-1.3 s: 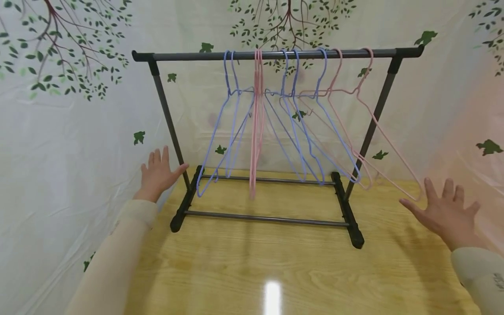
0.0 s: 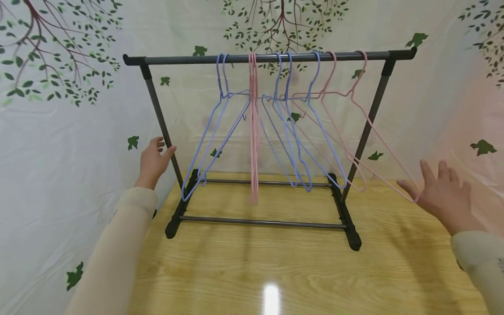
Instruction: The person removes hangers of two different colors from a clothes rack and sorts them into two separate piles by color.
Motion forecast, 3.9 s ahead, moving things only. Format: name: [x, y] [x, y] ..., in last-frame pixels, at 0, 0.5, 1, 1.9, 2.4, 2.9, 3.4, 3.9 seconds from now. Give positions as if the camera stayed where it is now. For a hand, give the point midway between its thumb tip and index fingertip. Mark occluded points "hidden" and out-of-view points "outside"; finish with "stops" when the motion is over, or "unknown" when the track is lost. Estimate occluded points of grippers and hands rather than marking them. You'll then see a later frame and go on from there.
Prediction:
pink wire hanger: [358, 136] [358, 136] [358, 136] [358, 136] [358, 136] [365, 135] [368, 133] [378, 135]
right hand: [412, 171] [413, 158] [416, 134] [402, 123] [388, 137] [388, 140] [394, 139] [405, 143]

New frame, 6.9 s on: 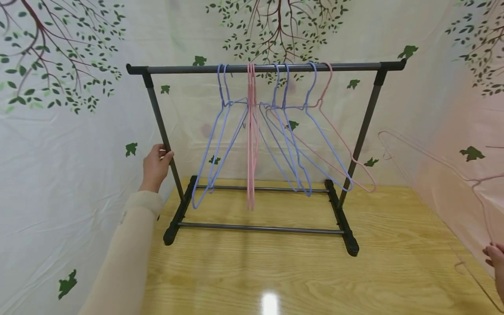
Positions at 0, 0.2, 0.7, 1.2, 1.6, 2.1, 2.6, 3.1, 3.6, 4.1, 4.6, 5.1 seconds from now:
pink wire hanger: [455, 214] [442, 222] [409, 238] [407, 240] [403, 242] stops
pink wire hanger: [323, 138] [323, 138] [323, 138] [323, 138] [323, 138] [323, 138] [323, 138] [323, 138] [323, 138] [323, 138] [323, 139] [332, 132]
right hand: [487, 241] [472, 243] [441, 246] [443, 249] [444, 244] [433, 226] [408, 188] [379, 143] [354, 125] [336, 131] [335, 133] [343, 128]

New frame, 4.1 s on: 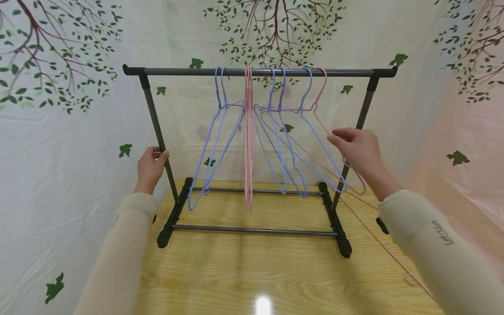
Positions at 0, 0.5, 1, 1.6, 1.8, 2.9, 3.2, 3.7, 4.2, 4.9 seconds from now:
pink wire hanger: [316, 141] [318, 142] [326, 135] [337, 140] [343, 144] [368, 173] [384, 181] [420, 192] [451, 214] [390, 229]
right hand: [330, 134] [328, 136] [336, 131] [349, 138] [355, 144] [384, 178] [403, 187] [443, 204] [471, 224] [404, 232]

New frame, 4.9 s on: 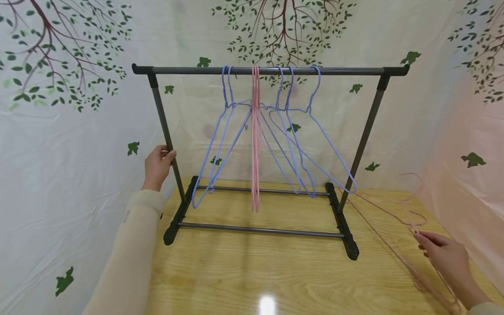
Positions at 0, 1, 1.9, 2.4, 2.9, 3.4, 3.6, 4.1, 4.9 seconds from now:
right hand: [415, 236] [419, 238] [408, 179] [377, 132] [304, 118] [264, 128] [264, 132] [260, 128] [251, 130]

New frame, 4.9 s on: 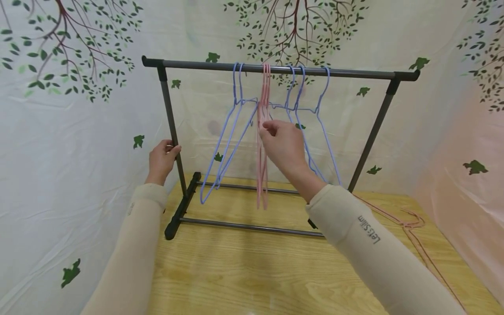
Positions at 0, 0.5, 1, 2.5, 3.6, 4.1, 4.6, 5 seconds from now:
pink wire hanger: [260, 144] [260, 144] [266, 143] [273, 148] [281, 143] [278, 142] [286, 153] [297, 163]
right hand: [261, 128] [257, 140] [265, 135] [273, 153] [293, 148] [291, 148] [301, 168] [314, 183]

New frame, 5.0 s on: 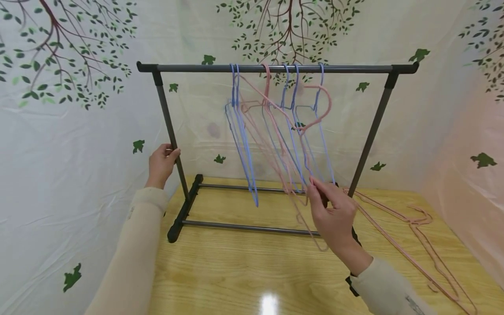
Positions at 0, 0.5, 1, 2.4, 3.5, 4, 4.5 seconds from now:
pink wire hanger: [293, 163] [311, 168] [334, 162] [470, 157] [409, 235] [423, 239] [412, 240]
right hand: [311, 182] [335, 195] [368, 193] [480, 199] [435, 247] [449, 245] [452, 251]

